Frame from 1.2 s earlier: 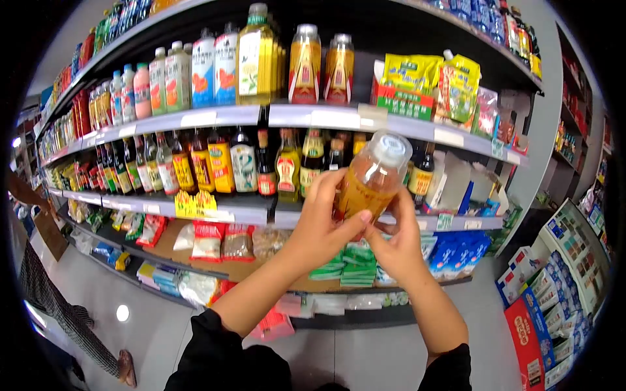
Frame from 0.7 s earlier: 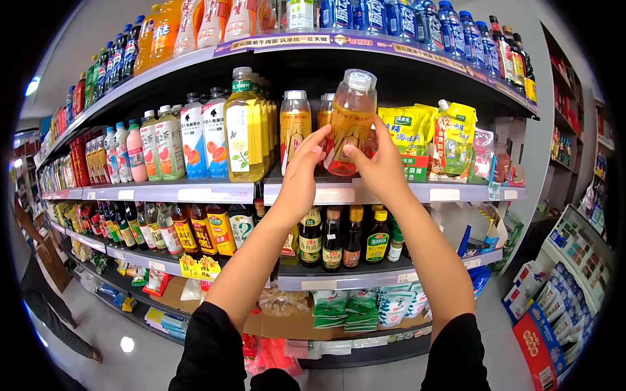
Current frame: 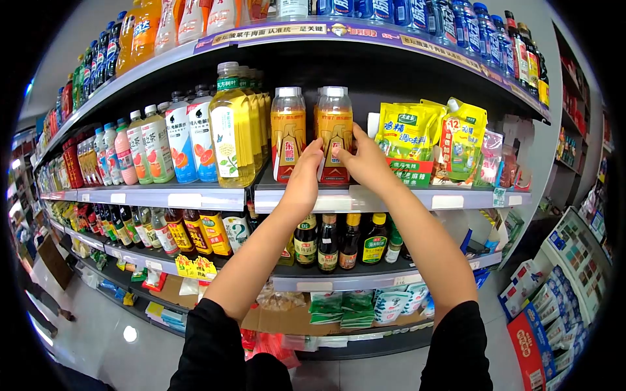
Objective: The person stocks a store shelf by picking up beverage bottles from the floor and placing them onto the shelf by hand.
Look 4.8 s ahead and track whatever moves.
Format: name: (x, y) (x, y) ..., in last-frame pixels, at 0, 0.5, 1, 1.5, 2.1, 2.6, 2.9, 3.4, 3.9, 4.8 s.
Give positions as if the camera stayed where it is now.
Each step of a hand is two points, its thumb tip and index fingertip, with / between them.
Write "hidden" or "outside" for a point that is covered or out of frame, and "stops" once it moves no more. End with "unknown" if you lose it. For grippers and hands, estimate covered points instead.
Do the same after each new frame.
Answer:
left hand: (316, 148)/(321, 137) (316, 159)/(317, 143) (324, 161)/(317, 146) (321, 161)/(317, 146) unknown
right hand: (335, 149)/(346, 126) (341, 130)/(362, 118) (359, 91)/(332, 107) (357, 102)/(325, 115) (359, 103)/(325, 115) (357, 104)/(323, 116) (357, 104)/(323, 115) (357, 103)/(323, 116) (379, 262)/(367, 226) outside

